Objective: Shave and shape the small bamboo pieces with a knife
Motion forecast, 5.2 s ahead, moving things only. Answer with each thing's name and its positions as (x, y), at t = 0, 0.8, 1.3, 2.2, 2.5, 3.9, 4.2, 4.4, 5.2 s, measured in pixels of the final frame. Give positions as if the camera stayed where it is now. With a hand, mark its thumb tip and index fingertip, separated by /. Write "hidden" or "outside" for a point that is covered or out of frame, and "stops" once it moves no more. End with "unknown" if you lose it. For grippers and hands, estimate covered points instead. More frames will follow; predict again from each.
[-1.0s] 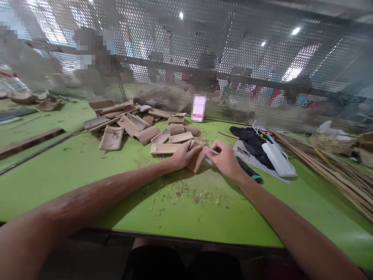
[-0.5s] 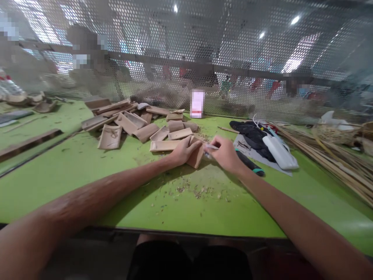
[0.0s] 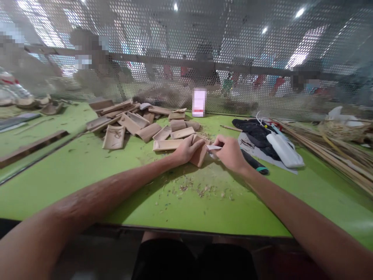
folded grey-white sandpaper: (213, 149) (205, 162) (202, 168) (199, 169) (197, 170) (194, 173) (196, 168) (217, 144) (213, 154)
right hand: (209, 153)/(212, 157) (207, 163)/(207, 166) (204, 161)/(206, 167) (204, 163)/(201, 170) (203, 164)/(201, 170) (204, 165)/(199, 170) (203, 165)/(200, 170) (214, 145)/(211, 148) (210, 150)/(212, 153)

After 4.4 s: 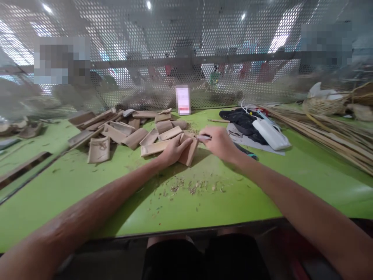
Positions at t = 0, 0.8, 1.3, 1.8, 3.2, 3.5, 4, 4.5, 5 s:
folded grey-white sandpaper: (203, 138) (201, 148) (200, 147) (208, 137) (207, 136) (211, 133) (210, 136) (204, 136) (196, 143)
left hand: (191, 138)/(185, 145) (193, 139)/(186, 146) (191, 139)/(185, 145) (192, 140)/(186, 146) (196, 142)/(190, 144) (198, 149)/(193, 142) (194, 152)/(194, 137) (196, 157)/(194, 148) (194, 154)/(191, 150)
right hand: (201, 139)/(199, 143) (198, 146)/(200, 148) (198, 141)/(203, 144) (204, 132)/(210, 137) (207, 137)/(210, 139) (210, 132)/(212, 135) (206, 133)/(209, 136) (205, 134)/(200, 133) (190, 146)/(183, 139)

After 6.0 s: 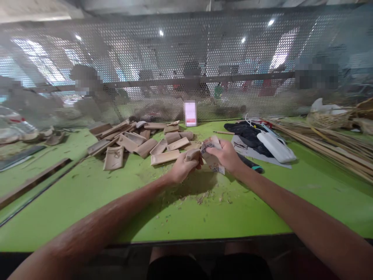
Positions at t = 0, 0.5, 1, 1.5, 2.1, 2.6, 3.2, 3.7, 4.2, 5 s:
small curved bamboo piece: (194, 156) (195, 156) (197, 159) (195, 157) (192, 152) (187, 152) (193, 155) (195, 158) (197, 159) (200, 161)
folded grey-white sandpaper: (212, 153) (217, 151) (209, 148) (207, 160) (214, 153) (196, 150) (197, 152) (201, 151) (201, 151) (208, 156)
left hand: (199, 164)/(202, 162) (200, 165)/(203, 159) (201, 168)/(204, 164) (200, 166)/(202, 161) (198, 162)/(200, 157) (194, 157)/(196, 158) (199, 162)/(199, 159) (202, 164)/(202, 162) unknown
right hand: (206, 148)/(206, 147) (204, 146)/(209, 148) (201, 150)/(206, 140) (197, 157)/(191, 150) (210, 142)/(204, 143) (200, 153)/(187, 147) (201, 152)/(192, 155) (203, 154)/(189, 152) (203, 158)/(186, 153) (206, 161)/(196, 155)

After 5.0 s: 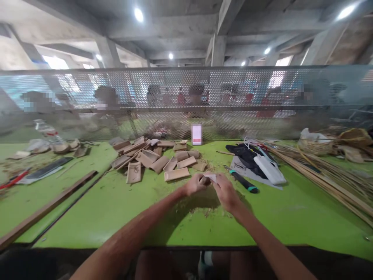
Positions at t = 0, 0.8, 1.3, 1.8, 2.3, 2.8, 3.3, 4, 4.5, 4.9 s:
small curved bamboo piece: (205, 180) (203, 174) (202, 174) (201, 174) (202, 173) (199, 172) (201, 170) (202, 169) stops
folded grey-white sandpaper: (212, 177) (209, 173) (208, 172) (207, 169) (208, 171) (204, 169) (207, 166) stops
left hand: (205, 189)/(205, 186) (206, 182)/(205, 179) (205, 178)/(202, 179) (206, 174)/(204, 180) (206, 175)/(204, 180) (205, 171)/(202, 179) (206, 170)/(205, 175) (206, 168)/(204, 168) (206, 169)/(204, 167) (206, 168)/(204, 173)
right hand: (210, 181)/(201, 176) (210, 177)/(204, 168) (208, 176)/(202, 167) (208, 176)/(201, 167) (208, 176)/(202, 167) (205, 172)/(200, 164) (207, 172)/(202, 164) stops

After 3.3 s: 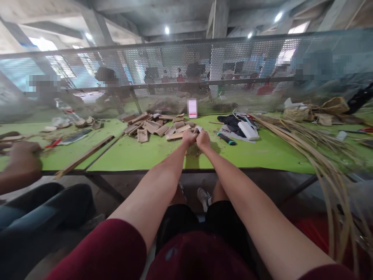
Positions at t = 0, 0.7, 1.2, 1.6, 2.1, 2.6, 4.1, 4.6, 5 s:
left hand: (198, 132)/(198, 136) (199, 131)/(197, 132) (199, 131)/(198, 131) (199, 130)/(197, 135) (196, 130)/(195, 133) (196, 129)/(196, 131) (194, 138)/(198, 134) (192, 138)/(194, 139) (191, 138)/(193, 138)

